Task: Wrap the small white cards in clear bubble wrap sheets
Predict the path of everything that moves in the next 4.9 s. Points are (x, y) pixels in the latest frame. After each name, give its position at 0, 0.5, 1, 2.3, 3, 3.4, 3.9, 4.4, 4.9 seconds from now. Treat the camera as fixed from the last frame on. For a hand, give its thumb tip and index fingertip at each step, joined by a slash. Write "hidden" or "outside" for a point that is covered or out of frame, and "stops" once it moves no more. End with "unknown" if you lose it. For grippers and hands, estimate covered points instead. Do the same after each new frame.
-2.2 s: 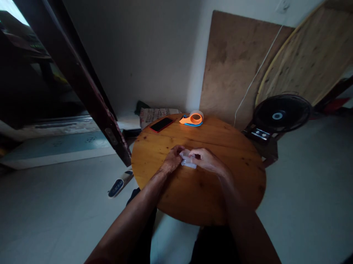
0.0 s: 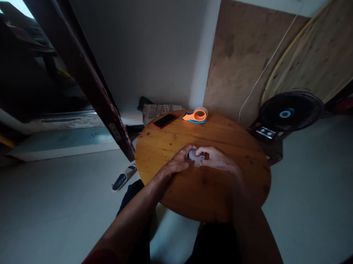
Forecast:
clear bubble wrap sheet: (196, 157) (193, 149) (191, 151) (189, 153) (189, 150) (189, 149) (190, 152) (191, 154) (185, 148)
left hand: (193, 162)/(199, 151) (194, 149)/(195, 146) (190, 148)/(192, 149) (188, 141)/(191, 145) (188, 144)/(191, 141) (187, 144)/(190, 141) (191, 147)/(192, 143) (192, 148)/(193, 145) (186, 141)/(186, 138)
right hand: (199, 162)/(196, 159) (196, 156)/(194, 145) (192, 155)/(189, 145) (189, 148)/(186, 146) (196, 141)/(190, 141) (201, 138)/(192, 137) (195, 142)/(192, 140) (194, 143)/(191, 144) (187, 150)/(184, 140)

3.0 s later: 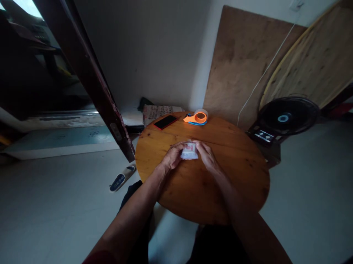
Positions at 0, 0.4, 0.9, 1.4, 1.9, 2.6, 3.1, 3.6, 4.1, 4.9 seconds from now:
right hand: (197, 143)/(191, 143) (202, 140)/(193, 139) (196, 144)/(192, 142) (195, 145)/(192, 145) (188, 152)/(185, 142) (191, 152)/(194, 139) (191, 150)/(189, 143) (190, 152)/(187, 145) (191, 152)/(195, 137) (188, 155)/(189, 148)

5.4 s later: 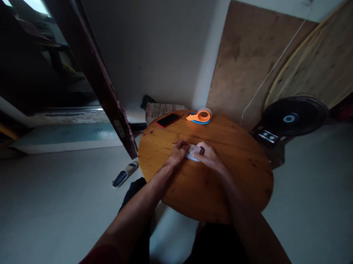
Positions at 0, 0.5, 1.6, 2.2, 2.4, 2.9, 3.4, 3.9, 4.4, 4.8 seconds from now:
clear bubble wrap sheet: (194, 153) (193, 154) (193, 153) (195, 152) (195, 152) (195, 152) (195, 152) (196, 153) (200, 148) (199, 150)
right hand: (193, 154)/(196, 151) (195, 150)/(197, 141) (206, 142)/(202, 147) (208, 139)/(204, 145) (208, 139)/(204, 145) (208, 138)/(203, 145) (206, 139)/(200, 141) (203, 140)/(197, 144) (216, 135)/(214, 128) (208, 140)/(204, 139)

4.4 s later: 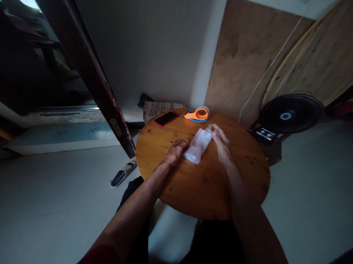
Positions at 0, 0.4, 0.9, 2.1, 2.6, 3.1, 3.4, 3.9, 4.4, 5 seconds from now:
left hand: (188, 142)/(189, 144) (190, 143)/(192, 145) (194, 146)/(194, 148) (199, 152)/(200, 146) (190, 146)/(189, 146) (188, 147)/(186, 150) (188, 149)/(187, 144) (187, 150)/(187, 144) (188, 153)/(192, 142) (187, 151)/(192, 143)
right hand: (214, 133)/(212, 126) (206, 137)/(202, 137) (206, 144)/(207, 151) (212, 145)/(211, 148) (215, 144)/(213, 148) (212, 138)/(212, 149) (208, 139)/(209, 151) (207, 144)/(207, 150) (203, 149)/(208, 155) (204, 145)/(205, 150)

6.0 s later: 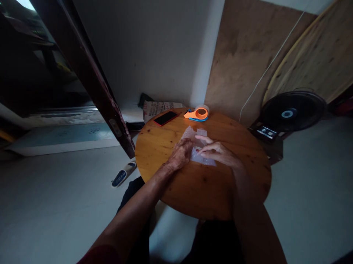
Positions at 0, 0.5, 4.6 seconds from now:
clear bubble wrap sheet: (198, 147) (198, 148) (198, 156)
small white card pack with red print: (197, 151) (197, 151) (205, 147)
right hand: (201, 156)/(197, 157) (204, 151)/(200, 152) (207, 151)/(207, 149)

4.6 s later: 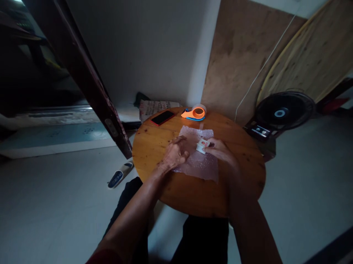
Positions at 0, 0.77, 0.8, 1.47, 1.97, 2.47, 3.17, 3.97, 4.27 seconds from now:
small white card pack with red print: (202, 146) (232, 150) (232, 150) (236, 148) stops
left hand: (188, 153)/(190, 143) (200, 169)/(197, 150) (200, 169)/(197, 150) (199, 169)/(197, 150) (200, 148)/(199, 138) (201, 149)/(197, 139) (190, 140)/(185, 133) (192, 139)/(187, 131) (198, 148)/(196, 139)
right hand: (205, 150)/(204, 148) (231, 142)/(230, 135) (230, 141)/(229, 133) (203, 144)/(204, 138) (203, 145)/(204, 138) (206, 141)/(206, 139) (204, 141)/(207, 136) stops

